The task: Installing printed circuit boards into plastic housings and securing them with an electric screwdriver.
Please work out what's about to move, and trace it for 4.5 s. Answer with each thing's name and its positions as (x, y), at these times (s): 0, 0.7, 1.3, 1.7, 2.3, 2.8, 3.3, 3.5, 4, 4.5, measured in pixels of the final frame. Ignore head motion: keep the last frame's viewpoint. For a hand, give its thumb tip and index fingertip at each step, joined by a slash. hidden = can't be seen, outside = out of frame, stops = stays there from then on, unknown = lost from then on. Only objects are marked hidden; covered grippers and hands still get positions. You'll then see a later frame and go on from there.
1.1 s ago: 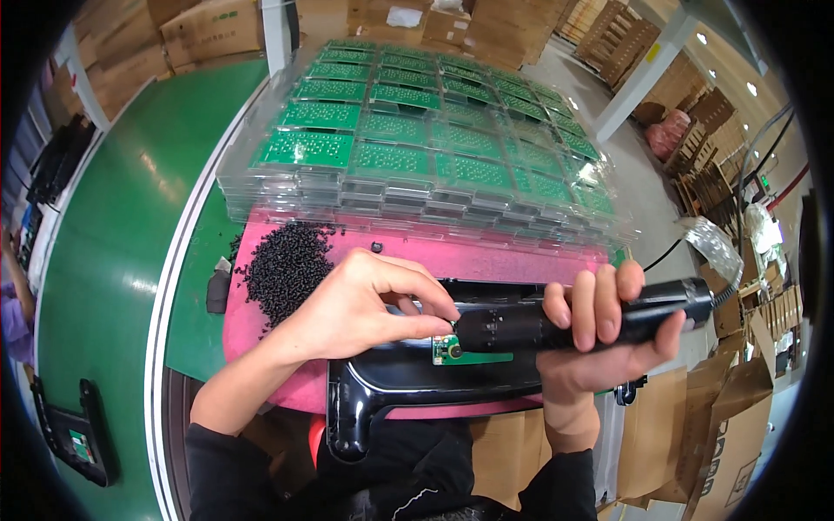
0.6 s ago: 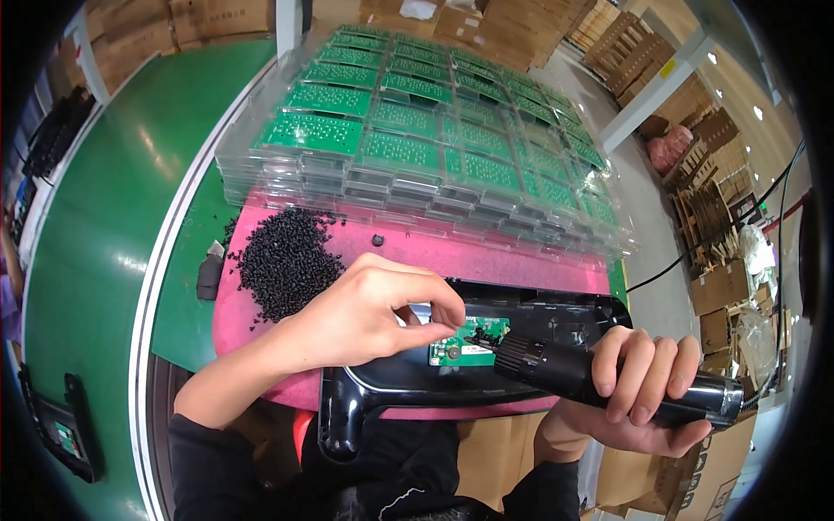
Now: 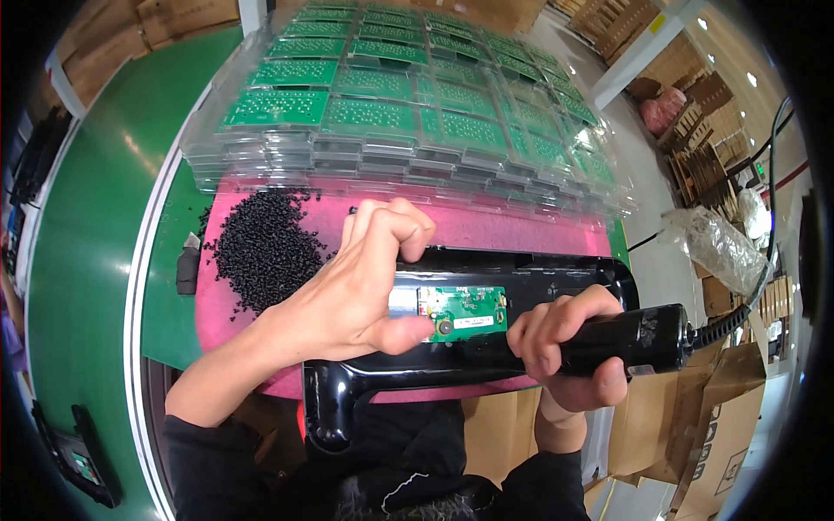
black electric screwdriver: (580, 344) (597, 378) (615, 378) (610, 369) (618, 285) (607, 266) (617, 312) (601, 333) (614, 342) (606, 358)
left hand: (428, 323)/(415, 247) (439, 356)/(446, 335) (435, 341)/(444, 324) (431, 342)/(441, 328) (424, 353)/(440, 330) (418, 351)/(439, 328) (432, 349)/(444, 319) (444, 361)/(441, 319) (427, 304)/(431, 288) (431, 333)/(443, 318)
right hand: (611, 365)/(559, 324) (690, 436)/(649, 386) (705, 433)/(673, 382) (682, 443)/(650, 375) (667, 287)/(612, 261) (641, 273)/(586, 251) (707, 311)/(651, 291) (708, 336)/(652, 312) (716, 380)/(669, 328) (719, 400)/(676, 355)

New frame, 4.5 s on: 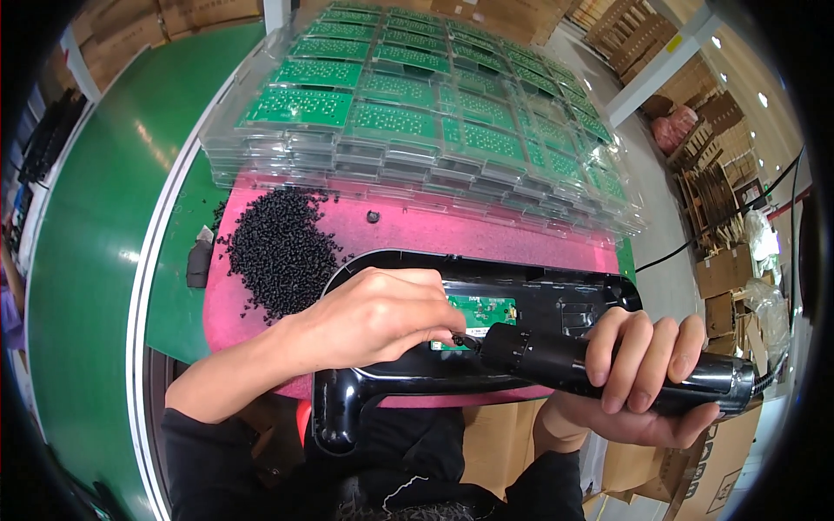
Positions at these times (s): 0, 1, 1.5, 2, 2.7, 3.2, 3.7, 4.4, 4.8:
black electric screwdriver: (615, 370) (579, 299) (563, 263) (563, 272) (599, 349) (586, 355) (601, 364) (594, 359) (574, 344)
left hand: (444, 340)/(457, 325) (440, 292)/(419, 290) (424, 302)/(423, 296) (430, 316)/(423, 305) (439, 352)/(425, 336) (439, 348)/(440, 328) (438, 343)/(446, 326) (424, 342)/(442, 322) (427, 328)/(442, 312)
right hand: (719, 413)/(681, 370) (648, 299)/(575, 271) (570, 278)/(523, 248) (568, 296)/(515, 259) (689, 372)/(610, 327) (681, 381)/(613, 333) (707, 400)/(659, 356) (697, 394)/(637, 344) (648, 365)/(578, 324)

